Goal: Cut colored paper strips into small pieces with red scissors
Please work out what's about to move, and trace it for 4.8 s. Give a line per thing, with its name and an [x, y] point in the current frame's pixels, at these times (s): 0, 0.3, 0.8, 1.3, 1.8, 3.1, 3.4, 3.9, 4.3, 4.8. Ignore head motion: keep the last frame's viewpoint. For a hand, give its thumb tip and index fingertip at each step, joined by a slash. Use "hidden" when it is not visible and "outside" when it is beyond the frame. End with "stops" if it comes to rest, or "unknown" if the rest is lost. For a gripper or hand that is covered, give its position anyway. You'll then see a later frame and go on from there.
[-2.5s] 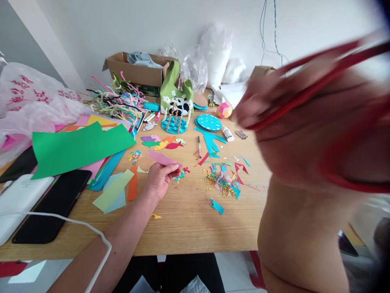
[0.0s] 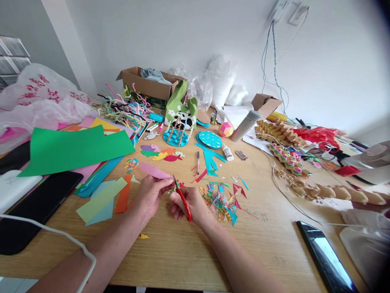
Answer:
pink paper strip: [155, 172] [156, 172] [156, 172] [158, 170] [163, 169] [168, 168] [169, 168] [170, 168] [174, 168] [175, 168]

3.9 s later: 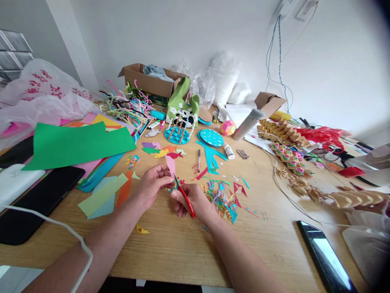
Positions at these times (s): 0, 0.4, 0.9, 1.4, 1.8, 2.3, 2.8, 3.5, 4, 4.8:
pink paper strip: [171, 165] [175, 165] [176, 165] [177, 167] [181, 169] [182, 170] [182, 173] [185, 176] [185, 176] [191, 178]

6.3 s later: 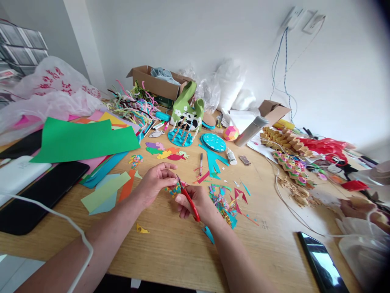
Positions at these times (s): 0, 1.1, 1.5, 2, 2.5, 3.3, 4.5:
red scissors: [188, 199] [187, 198] [188, 199] [187, 199] [188, 199] [188, 198] [213, 180]
left hand: [179, 181]/[177, 169] [179, 181]/[176, 168] [178, 179]/[176, 168] [179, 181]/[176, 169] [178, 178]/[176, 167] [178, 178]/[176, 168] [173, 185]/[173, 185]
right hand: [174, 199]/[179, 207] [172, 198]/[180, 207] [173, 198]/[180, 207] [172, 199]/[182, 207] [173, 198]/[180, 206] [171, 197]/[183, 204] [211, 175]/[211, 175]

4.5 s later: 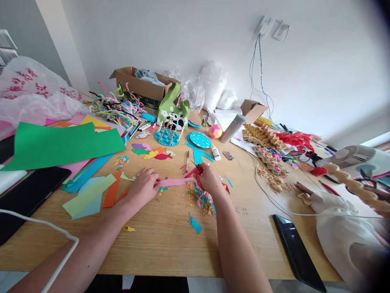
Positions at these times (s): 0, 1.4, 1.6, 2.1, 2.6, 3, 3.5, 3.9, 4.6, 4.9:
red scissors: [198, 176] [184, 176] [185, 175] [186, 169] [193, 162] [170, 183] [174, 187] [166, 196] [177, 184] [189, 178]
pink paper strip: [175, 182] [171, 182] [172, 182] [169, 176] [156, 167] [154, 161] [151, 161] [144, 158] [151, 161] [161, 165]
left hand: [160, 183]/[160, 184] [159, 183]/[161, 185] [160, 183]/[161, 183] [164, 172]/[167, 166] [158, 170]/[160, 170] [156, 166]/[161, 164] [154, 165]/[153, 167] [147, 159]/[146, 161] [154, 164]/[153, 167] [161, 170]/[161, 175]
right hand: [196, 171]/[196, 172] [187, 178]/[183, 176] [188, 176]/[185, 175] [184, 167]/[183, 165] [175, 157]/[181, 155] [152, 183]/[160, 179] [158, 181]/[164, 187] [149, 193]/[158, 205] [165, 176]/[169, 185] [177, 170]/[177, 176]

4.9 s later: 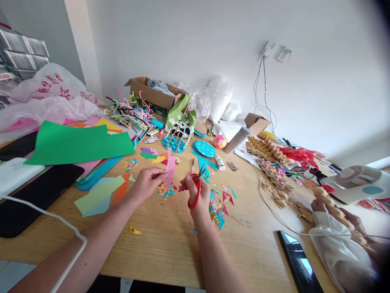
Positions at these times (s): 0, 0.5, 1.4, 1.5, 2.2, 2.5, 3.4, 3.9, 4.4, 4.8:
red scissors: [197, 185] [208, 180] [192, 180] [192, 180] [173, 201] stops
pink paper strip: [170, 170] [177, 190] [172, 172] [170, 173] [159, 167] [156, 167] [159, 169] stops
left hand: [170, 175]/[169, 180] [176, 192]/[176, 196] [169, 178]/[171, 175] [167, 175]/[170, 172] [160, 164]/[157, 156] [158, 162]/[153, 152] [161, 165]/[157, 155] stops
right hand: [187, 175]/[185, 182] [198, 174]/[196, 182] [191, 178]/[191, 180] [189, 177]/[192, 180] [159, 194]/[163, 208] [159, 195]/[164, 210] [157, 197]/[165, 208] stops

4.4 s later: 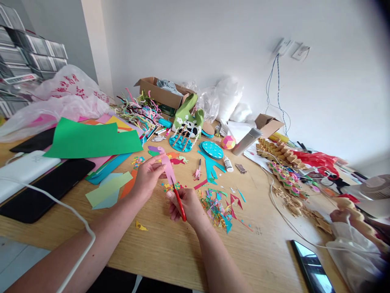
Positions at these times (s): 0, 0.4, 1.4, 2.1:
pink paper strip: [168, 168] [169, 169] [171, 172] [173, 174]
left hand: [170, 165]/[167, 154] [170, 165]/[166, 154] [170, 168]/[169, 157] [173, 171]/[172, 160]

